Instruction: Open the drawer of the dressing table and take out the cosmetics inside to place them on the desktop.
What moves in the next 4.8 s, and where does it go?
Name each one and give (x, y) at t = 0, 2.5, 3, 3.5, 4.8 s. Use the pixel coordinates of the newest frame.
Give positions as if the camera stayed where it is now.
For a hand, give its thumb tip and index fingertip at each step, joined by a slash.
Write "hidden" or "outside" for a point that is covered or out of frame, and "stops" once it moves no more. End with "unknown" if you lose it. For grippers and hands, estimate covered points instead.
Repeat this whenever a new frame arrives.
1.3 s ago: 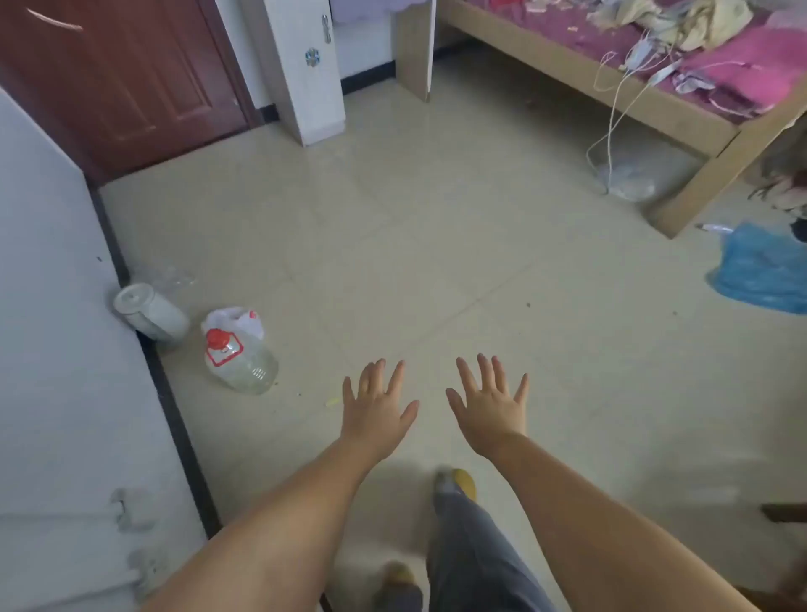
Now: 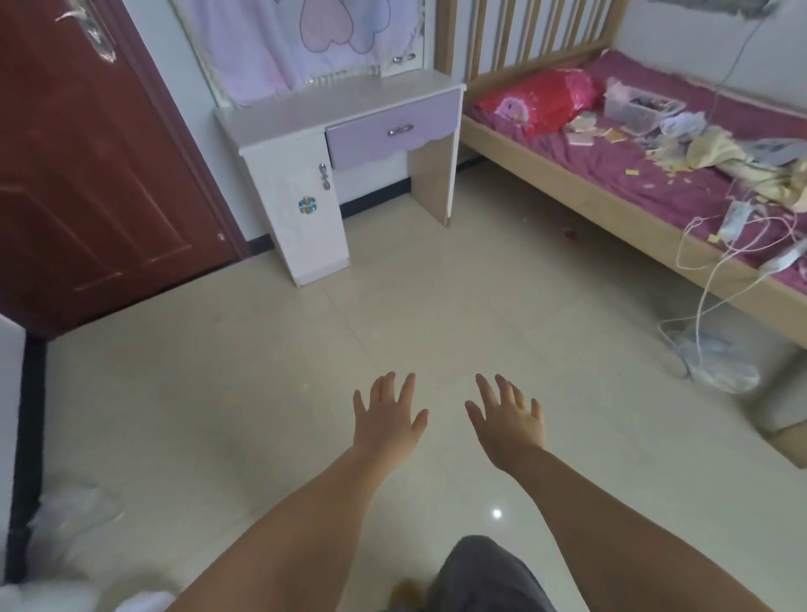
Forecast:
lilac-front drawer: (395, 129) (404, 128) (409, 131) (409, 136) (416, 115)
left hand: (421, 404)/(408, 369) (397, 137)/(394, 143) unknown
right hand: (472, 400)/(481, 371) (414, 135)/(413, 138) (427, 149)/(426, 144) (428, 155)/(427, 161) (452, 115)/(450, 115)

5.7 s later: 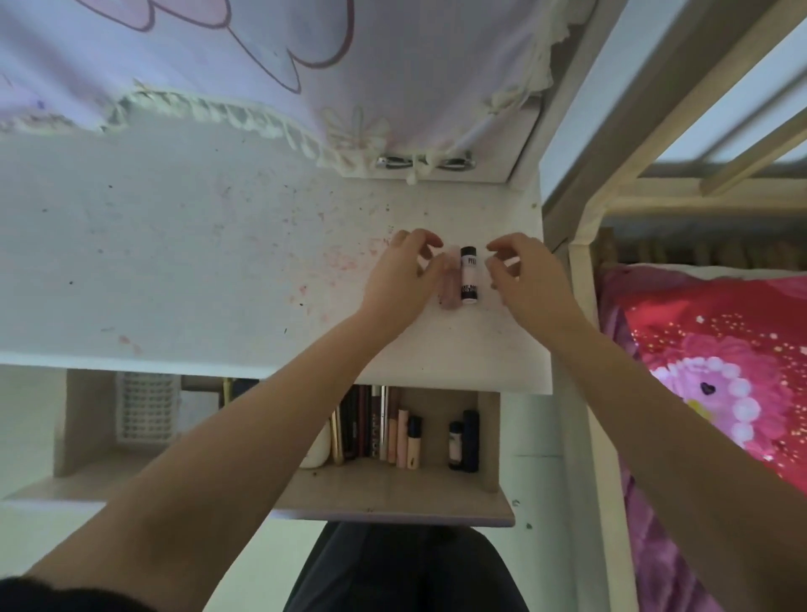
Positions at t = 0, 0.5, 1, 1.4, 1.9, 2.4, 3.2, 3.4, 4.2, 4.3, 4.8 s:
beige concealer with black cap: (414, 443) (419, 446) (424, 450) (417, 281) (433, 272) stops
pale pink stick with black ends: (455, 445) (450, 449) (443, 452) (503, 277) (485, 273) stops
slim light pink tube: (402, 438) (402, 438) (402, 438) (402, 438) (402, 438) (406, 428) (414, 407) (404, 300) (422, 276) stops
navy rectangular lipstick: (470, 440) (470, 440) (470, 440) (470, 440) (470, 440) (471, 438) (472, 432) (532, 294) (513, 263) stops
left hand: (442, 253)/(441, 245) (410, 442)/(415, 407) (428, 426)/(430, 414) (430, 244)/(424, 247) (427, 246)/(422, 242) (401, 438)/(405, 400) (415, 386)/(415, 375) (406, 260)/(403, 258) (387, 279)/(395, 269) (374, 364)/(386, 358) (381, 393)/(384, 364)
right hand: (490, 254)/(484, 247) (456, 450)/(452, 444) (433, 431)/(435, 420) (504, 239)/(504, 248) (500, 244)/(499, 244) (477, 462)/(475, 447) (477, 396)/(477, 394) (538, 250)/(534, 257) (531, 257)/(516, 250) (484, 348)/(468, 344) (393, 400)/(390, 368)

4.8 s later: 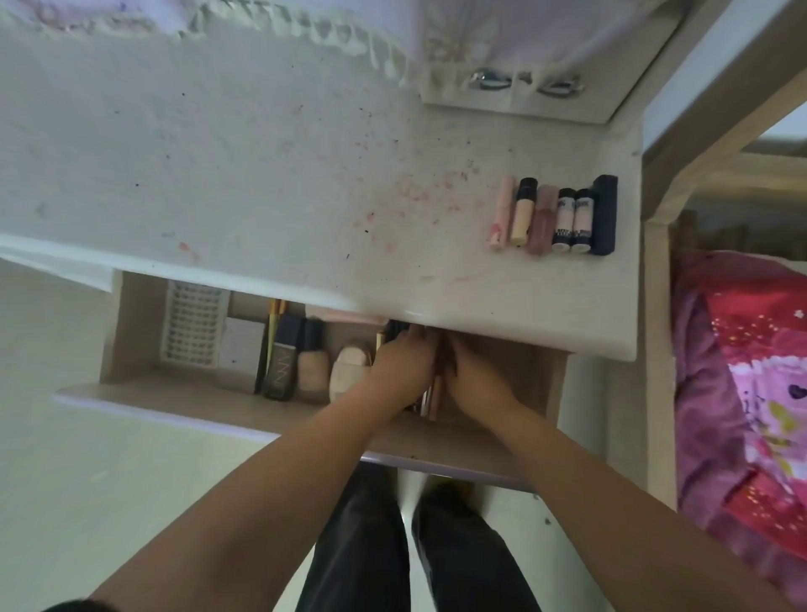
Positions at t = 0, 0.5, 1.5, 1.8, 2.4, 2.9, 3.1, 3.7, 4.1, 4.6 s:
silver makeup pen: (425, 403) (425, 347) (474, 208) stops
peach tube with brown cap: (436, 394) (445, 405) (493, 229) (492, 210) stops
red makeup pencil: hidden hidden hidden hidden hidden (411, 406) (406, 404) (419, 362) (446, 415) (450, 401)
maroon lettered pen with pale cap: (425, 358) (425, 358) (425, 358) (425, 358) (421, 360) (460, 377) (470, 389) (482, 410) (501, 412) (496, 405)
left hand: (430, 347)/(435, 319) (434, 365)/(435, 352) (477, 157)/(472, 158) (445, 203)/(450, 204) (406, 342)/(411, 324) (428, 339)/(427, 332) (442, 327)/(436, 331) (418, 413)/(430, 412) (419, 406)/(419, 409) (424, 400)/(423, 395)
right hand: (443, 354)/(442, 322) (445, 374)/(447, 364) (495, 156)/(499, 160) (494, 186)/(482, 184) (414, 360)/(419, 365) (454, 378)/(461, 382) (468, 377)/(473, 383) (482, 400)/(485, 413) (503, 406)/(506, 418) (495, 402)/(501, 411)

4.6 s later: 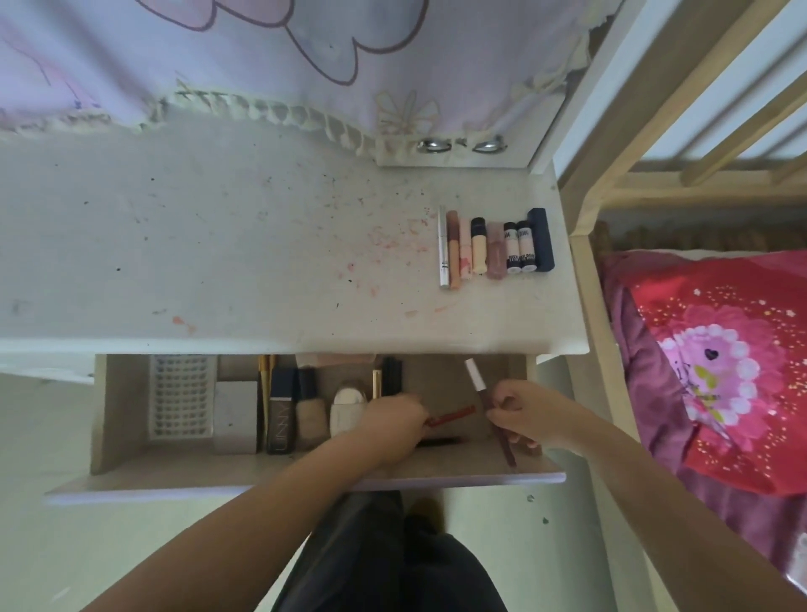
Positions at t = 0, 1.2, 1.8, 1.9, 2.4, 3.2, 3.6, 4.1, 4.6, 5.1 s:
red makeup pencil: (448, 418) (423, 248) stops
maroon lettered pen with pale cap: (490, 411) (432, 244) stops
short black eyeliner pen: hidden (389, 393) (404, 378) (408, 385) (373, 311) (396, 269) (417, 251) stops
long black eyebrow pencil: (436, 442) (436, 442) (423, 443) (430, 437) (411, 303) (413, 263) (416, 242) stops
gold mascara tube: (377, 384) (377, 384) (377, 384) (377, 384) (377, 384) (377, 384) (377, 396) (377, 407) (356, 386) (346, 257)
thin black eyeliner: hidden hidden hidden hidden hidden hidden hidden (391, 391) (405, 396) (370, 261)
left hand: (424, 422)/(421, 418) (395, 387)/(403, 386) (394, 389)/(391, 388) (399, 394)/(395, 394) (377, 320)/(376, 314) (395, 241)/(384, 231) (382, 387)/(386, 385) (375, 380)/(364, 382) (360, 393)/(361, 383) (354, 224)/(342, 230)
right hand: (487, 410)/(494, 417) (439, 400)/(440, 407) (439, 441)/(445, 441) (447, 437)/(448, 434) (450, 277)/(445, 260) (398, 198)/(407, 182) (398, 370)/(400, 374) (386, 394)/(396, 391) (410, 409)/(413, 403) (357, 237)/(363, 222)

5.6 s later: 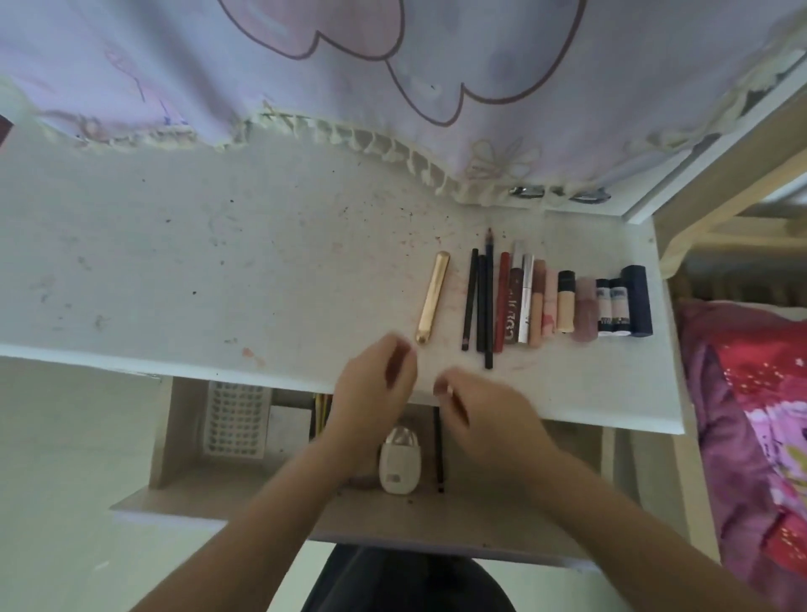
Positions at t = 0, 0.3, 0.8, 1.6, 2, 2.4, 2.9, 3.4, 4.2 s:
white oval bottle: (400, 459) (406, 462) (409, 471) (429, 182) (437, 182) stops
slim black makeup pencil: (439, 449) (438, 444) (457, 451) (463, 301) (471, 271) (477, 274) stops
dark square foundation bottle: (334, 442) (334, 442) (334, 442) (334, 442) (334, 442) (338, 426) (333, 432) (306, 218) (357, 142)
beige foundation bottle with black cap: (363, 449) (363, 449) (363, 449) (363, 449) (363, 449) (361, 449) (363, 447) (381, 214) (383, 167)
left hand: (419, 362)/(420, 370) (413, 454)/(394, 414) (413, 469)/(410, 447) (437, 185)/(430, 164) (408, 207)/(396, 179) (336, 441)/(325, 435) (340, 452)/(325, 432) (320, 242)/(303, 209) (312, 229)/(311, 207)
right hand: (433, 396)/(433, 399) (435, 445)/(444, 450) (451, 460)/(454, 457) (447, 281)/(453, 256) (437, 284)/(433, 268) (369, 445)/(377, 433) (349, 446)/(352, 440) (366, 222)/(378, 205) (363, 243)/(362, 211)

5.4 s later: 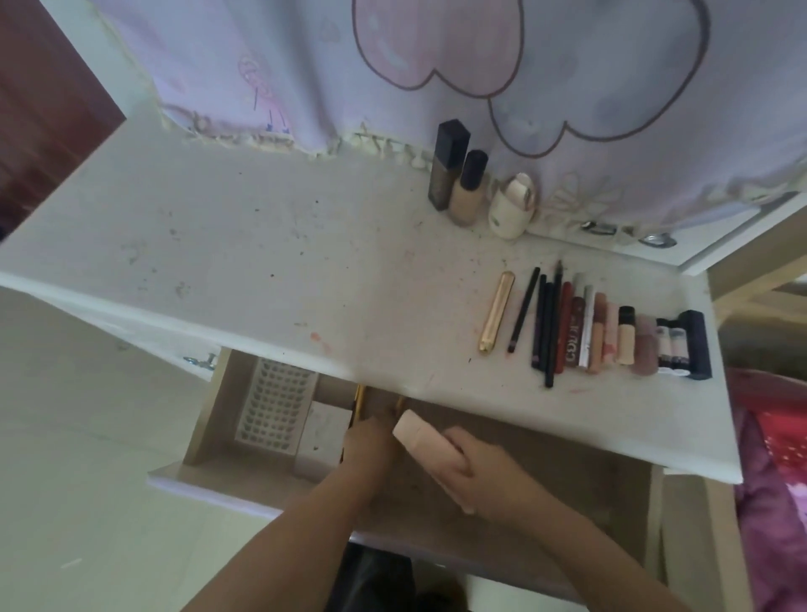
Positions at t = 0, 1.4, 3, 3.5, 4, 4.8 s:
wide peach-pink cosmetic tube: (430, 448) (502, 208) stops
yellow makeup brush with dark tip: (398, 409) (457, 287) stops
thin dark-handled makeup brush: hidden (347, 430) (375, 434) (340, 473) (342, 347) (429, 293)
yellow makeup brush with pale bristles: (358, 409) (358, 409) (398, 431) (399, 455) (401, 353) (443, 282)
left hand: (382, 432)/(383, 433) (393, 319)/(378, 341) (366, 393)/(367, 403) (343, 431)/(343, 454) (353, 306)/(347, 335) (356, 402)/(352, 413)
right hand: (428, 462)/(426, 441) (474, 239)/(473, 227) (394, 422)/(390, 422) (397, 457)/(409, 473) (398, 363)/(400, 372) (421, 451)/(411, 465)

